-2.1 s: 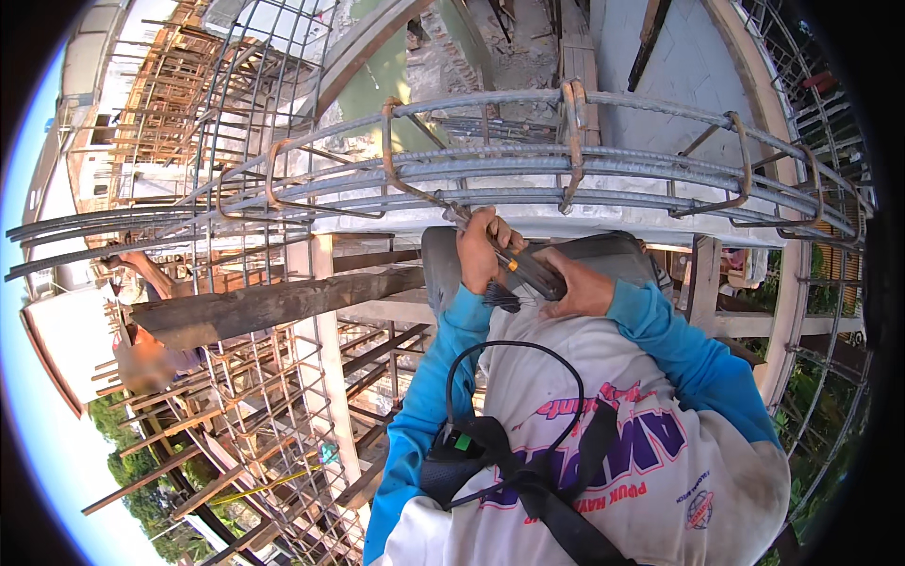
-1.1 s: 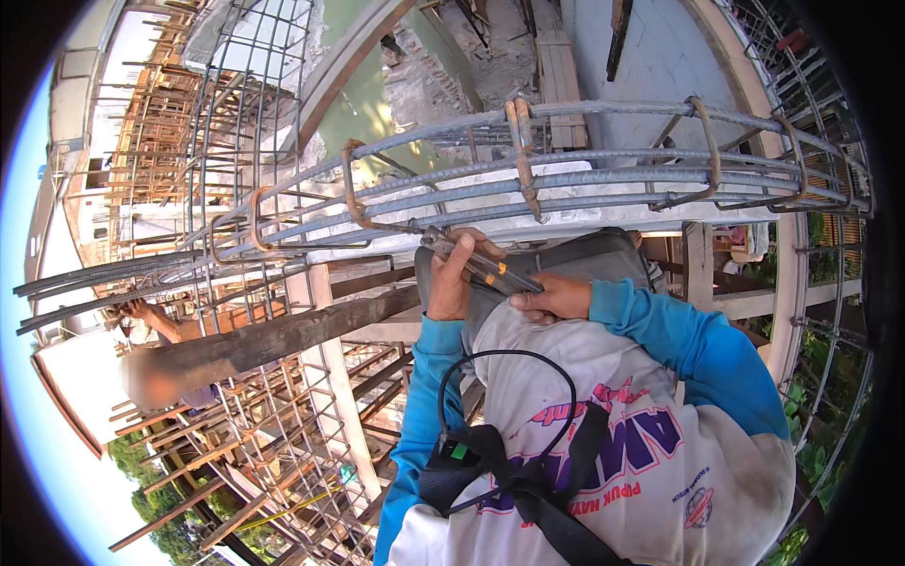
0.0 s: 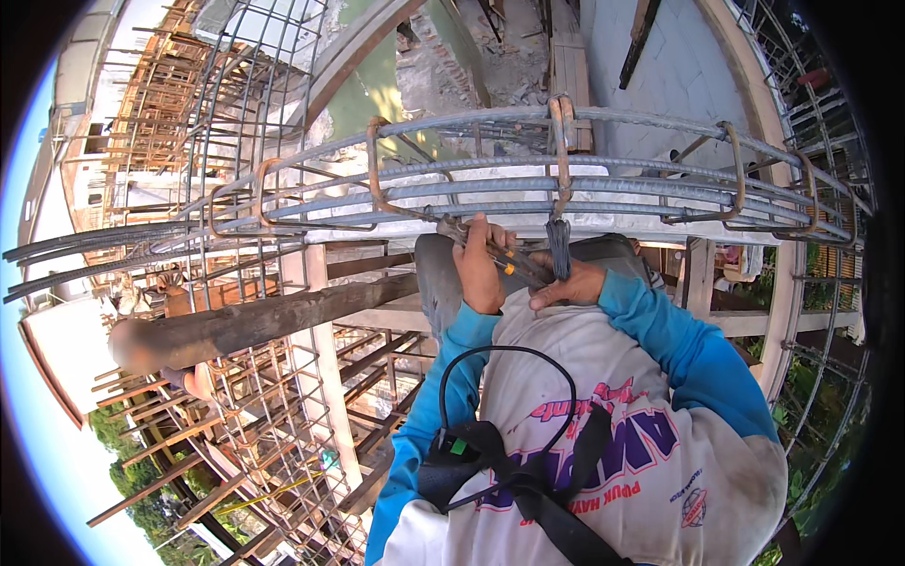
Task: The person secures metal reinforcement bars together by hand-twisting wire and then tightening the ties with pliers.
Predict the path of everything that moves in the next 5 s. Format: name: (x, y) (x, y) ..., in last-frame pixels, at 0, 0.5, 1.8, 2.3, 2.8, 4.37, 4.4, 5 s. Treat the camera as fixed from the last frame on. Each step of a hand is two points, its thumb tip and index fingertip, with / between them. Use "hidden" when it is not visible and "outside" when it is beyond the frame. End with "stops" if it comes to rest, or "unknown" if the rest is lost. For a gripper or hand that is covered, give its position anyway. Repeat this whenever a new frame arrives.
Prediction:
pliers with dark and orange handles: (503, 259) (509, 257) (534, 271) (548, 280) (545, 280) (547, 298) (547, 298) (540, 283)
bundle of tie wires: (559, 243) (510, 291) (410, 321) (344, 284) (368, 261) (385, 253) (386, 253) (395, 242)
left hand: (479, 217)/(488, 231) (477, 249)/(492, 250) (401, 287)/(404, 320) (405, 285)/(388, 301) (434, 293)/(413, 298) (445, 303)/(427, 300) (445, 304)/(428, 301) (458, 300)/(442, 296)
right hand: (533, 294)/(527, 276) (556, 290)/(544, 305) (567, 297)/(546, 265) (591, 292)/(561, 267) (610, 282)/(560, 272) (589, 304)/(579, 286) (589, 304)/(580, 287) (567, 294)/(565, 269)

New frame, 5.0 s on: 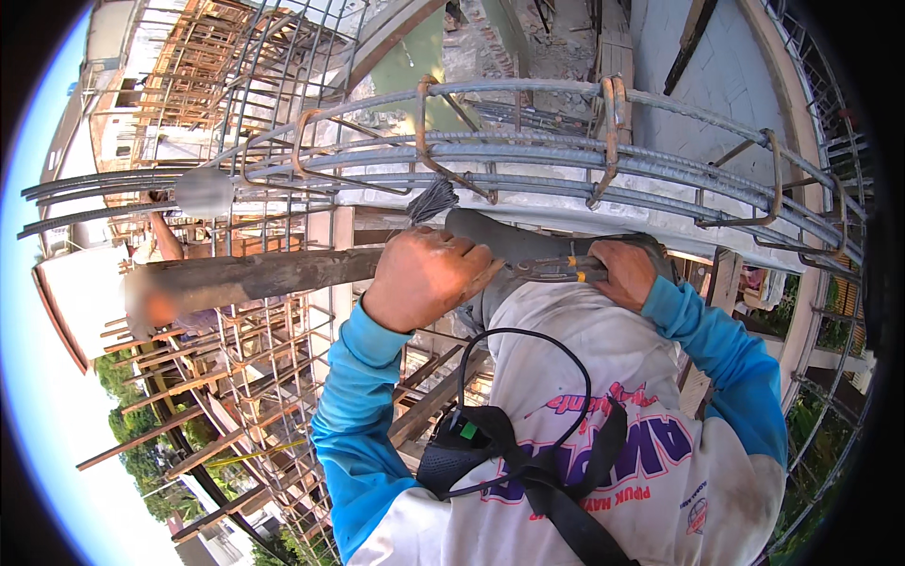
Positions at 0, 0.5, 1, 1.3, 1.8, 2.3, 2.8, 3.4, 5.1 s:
pliers with dark and orange handles: (568, 269) (589, 267) (580, 252) (576, 264) (571, 251) (600, 276) (704, 314) hidden (814, 242)
bundle of tie wires: (431, 202) (401, 233) (413, 237) (415, 234) hidden hidden hidden hidden hidden
left hand: (489, 270)/(473, 264) (472, 249)/(452, 258) (462, 251)/(445, 256) (456, 249)/(440, 255) (442, 259)/(427, 268) (379, 232)/(390, 245) (462, 267)/(462, 272) (462, 251)/(457, 264) unknown
right hand: (594, 284)/(595, 259) (576, 278)/(592, 267) (591, 261)/(604, 252) (583, 273)/(596, 261) (583, 276)/(589, 263) (608, 283)/(609, 262) (681, 306)/(690, 264) unknown

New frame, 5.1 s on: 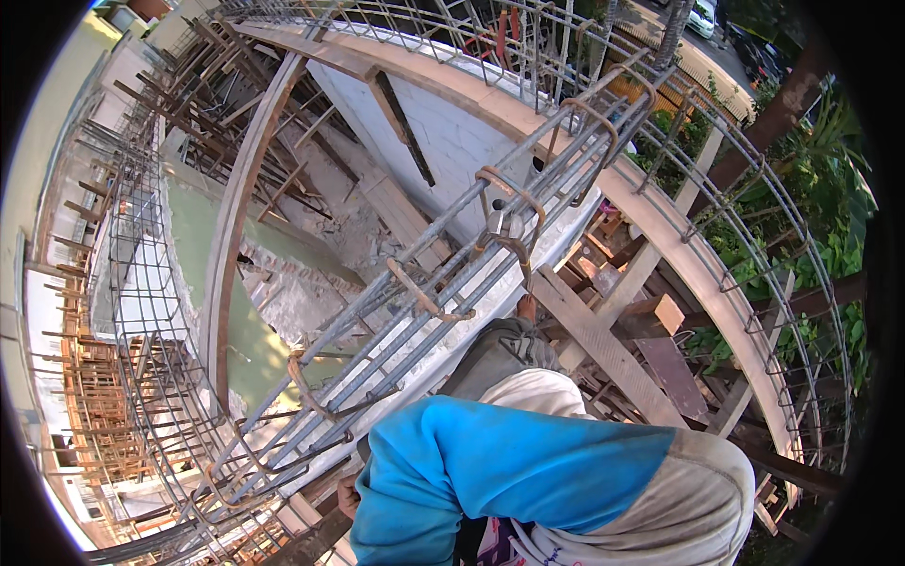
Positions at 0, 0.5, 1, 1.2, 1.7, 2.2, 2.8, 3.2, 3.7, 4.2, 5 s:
bundle of tie wires: hidden hidden hidden hidden (384, 475) (411, 480) (410, 483) (409, 471) (414, 473) hidden hidden
single piece of tie wire: hidden hidden hidden hidden (366, 470) (368, 473) (354, 438) (357, 432) (352, 429) (347, 431) (358, 428)
right hand: outside outside outside outside (353, 464)/(354, 457) (356, 460)/(370, 460) (361, 439)/(347, 421) (367, 435)/(351, 418) (359, 422)/(348, 411) (348, 422)/(339, 418) (368, 422)/(367, 415)

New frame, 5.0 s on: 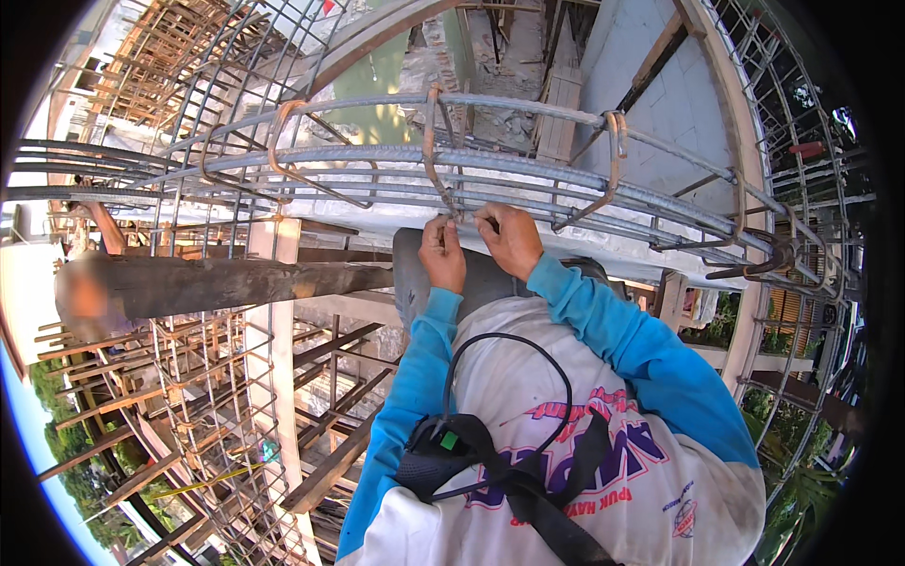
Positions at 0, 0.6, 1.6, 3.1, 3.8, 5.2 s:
pliers with dark and orange handles: (766, 263) (766, 263) (766, 263) (768, 260) (690, 312) (481, 296)
left hand: (452, 220)/(454, 217) (473, 259)/(467, 242) (455, 237)/(461, 249) (457, 232)/(452, 241) (452, 253)/(451, 253) (454, 248)/(458, 248)
right hand: (480, 223)/(483, 217) (465, 233)/(467, 231) (470, 239)/(461, 235) (736, 254)/(734, 253) (662, 335)/(657, 332) (466, 304)/(463, 292)

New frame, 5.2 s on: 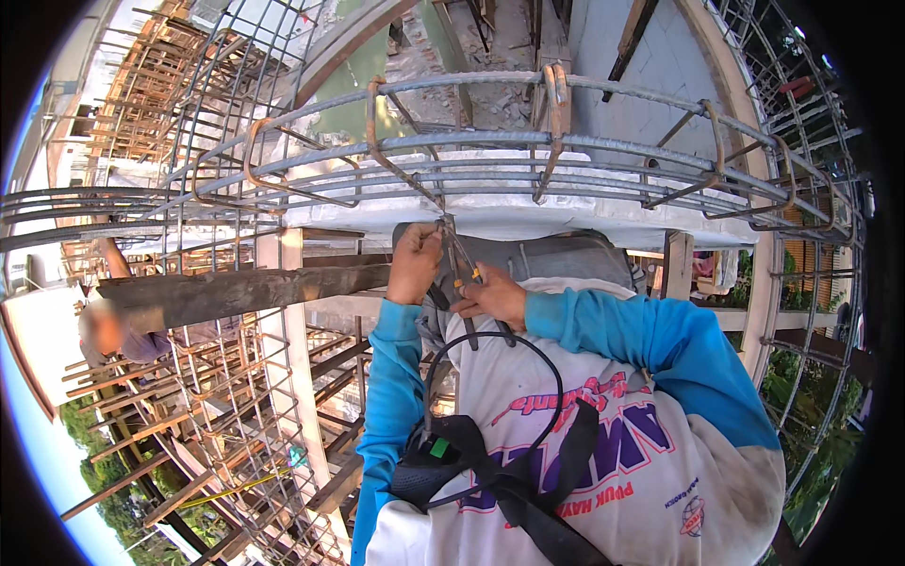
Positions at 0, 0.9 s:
left hand: (441, 233)/(447, 232) (463, 228)/(474, 241)
right hand: (462, 287)/(459, 276) (453, 257)/(462, 282)

